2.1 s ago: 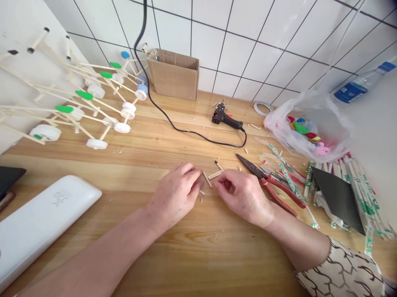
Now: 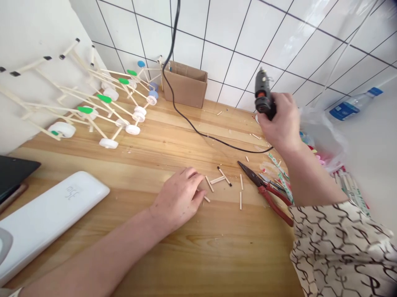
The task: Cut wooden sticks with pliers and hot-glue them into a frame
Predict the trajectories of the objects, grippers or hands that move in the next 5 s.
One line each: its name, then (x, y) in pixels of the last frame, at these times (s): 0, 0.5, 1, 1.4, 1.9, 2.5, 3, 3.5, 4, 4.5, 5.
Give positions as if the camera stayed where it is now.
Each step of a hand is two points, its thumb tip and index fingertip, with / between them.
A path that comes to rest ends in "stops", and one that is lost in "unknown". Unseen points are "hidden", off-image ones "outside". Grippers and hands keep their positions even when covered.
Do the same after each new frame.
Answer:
black hot glue gun: hidden hidden hidden (257, 181) (251, 181) (246, 183) (248, 180) (253, 178) (247, 179) (252, 179) (246, 161)
left hand: (202, 188)/(203, 186) (206, 183)/(208, 162) (206, 191)/(207, 196) (208, 190)/(204, 182) stops

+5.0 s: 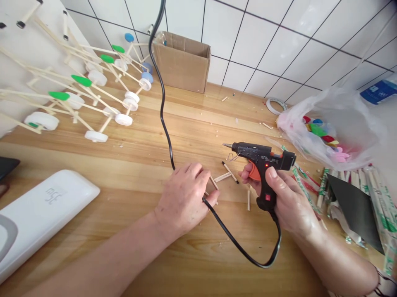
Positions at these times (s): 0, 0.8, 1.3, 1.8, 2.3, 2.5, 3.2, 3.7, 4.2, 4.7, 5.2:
black hot glue gun: (263, 162) (256, 163) (255, 164) (255, 164) (255, 164) (256, 164) (258, 165) (272, 187) (259, 191) stops
right hand: (268, 168)/(245, 167) (258, 171)/(238, 170) (257, 172)/(238, 172) (258, 172)/(238, 172) (258, 173)/(239, 172) (259, 173)/(239, 172) (260, 173)/(240, 174) (269, 209)/(254, 196) (257, 214)/(240, 181) (254, 211)/(238, 178) (254, 213)/(237, 182)

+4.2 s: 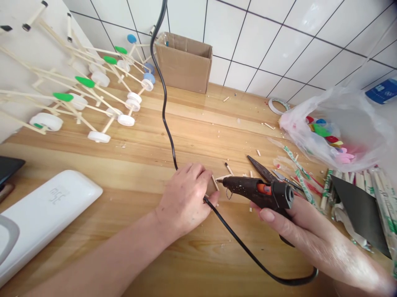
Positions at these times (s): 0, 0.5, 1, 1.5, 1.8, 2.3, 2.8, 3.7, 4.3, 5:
right hand: (259, 216)/(243, 182) (256, 213)/(241, 179) (257, 215)/(239, 184) (256, 214)/(239, 184) (255, 214)/(239, 181) (253, 215)/(239, 179) (252, 213)/(236, 178) (253, 218)/(238, 178) (251, 213)/(236, 178) (252, 217)/(237, 179)

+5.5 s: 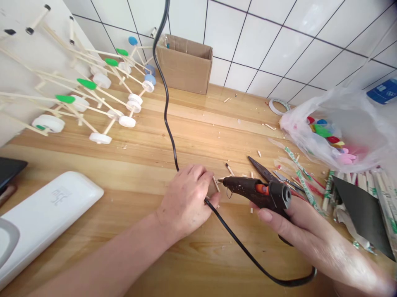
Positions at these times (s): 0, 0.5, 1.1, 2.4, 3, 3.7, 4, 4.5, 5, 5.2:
black hot glue gun: (260, 192) (264, 191) (287, 175) (229, 111) stops
left hand: (214, 189)/(212, 182) (215, 189)/(213, 178) (200, 172)/(204, 170) (213, 190)/(217, 171) (213, 189)/(218, 172) stops
right hand: (257, 214)/(240, 181) (262, 214)/(246, 188) (289, 189)/(265, 194) (227, 118)/(233, 113) (235, 182)/(226, 181) (226, 179)/(221, 186) stops

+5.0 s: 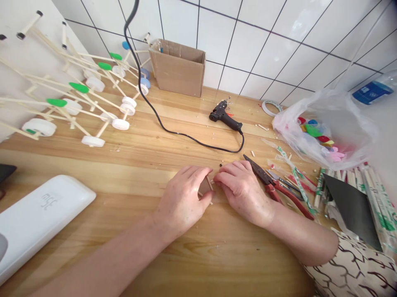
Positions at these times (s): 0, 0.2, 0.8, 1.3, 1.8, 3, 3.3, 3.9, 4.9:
short wooden stick: (204, 197) (204, 197) (204, 197) (204, 197) (204, 197) (196, 181) (198, 181) (201, 181) (201, 181)
left hand: (206, 188)/(212, 173) (206, 187)/(212, 173) (206, 187)/(212, 173) (207, 187)/(212, 174) (203, 178)/(206, 171) (189, 180)/(191, 185) (192, 179)/(192, 185) stops
right hand: (219, 178)/(215, 186) (219, 179)/(216, 186) (219, 179)/(215, 185) (219, 178)/(216, 186) (228, 173)/(223, 177) (244, 220)/(238, 223) (236, 224)/(230, 229) (234, 230)/(229, 238) (235, 231)/(228, 238)

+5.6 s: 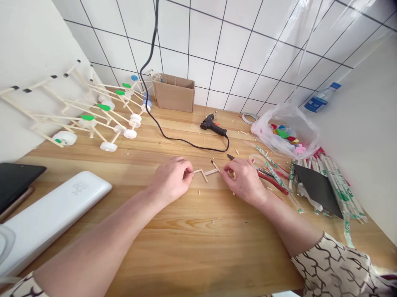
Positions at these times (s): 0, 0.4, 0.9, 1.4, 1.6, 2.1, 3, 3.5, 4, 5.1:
left hand: (190, 173)/(191, 176) (190, 172)/(191, 176) (190, 171)/(191, 176) (198, 176)/(196, 172) (202, 179)/(200, 172) (204, 180)/(201, 172) (203, 179)/(202, 173) (206, 178)/(203, 173) stops
right hand: (224, 171)/(225, 175) (222, 172)/(224, 175) (222, 172)/(224, 175) (223, 170)/(223, 173) (222, 171)/(222, 174) (221, 170)/(222, 174) (221, 171)/(222, 175) (223, 170)/(223, 174) (223, 170)/(224, 173) (218, 176)/(211, 176)

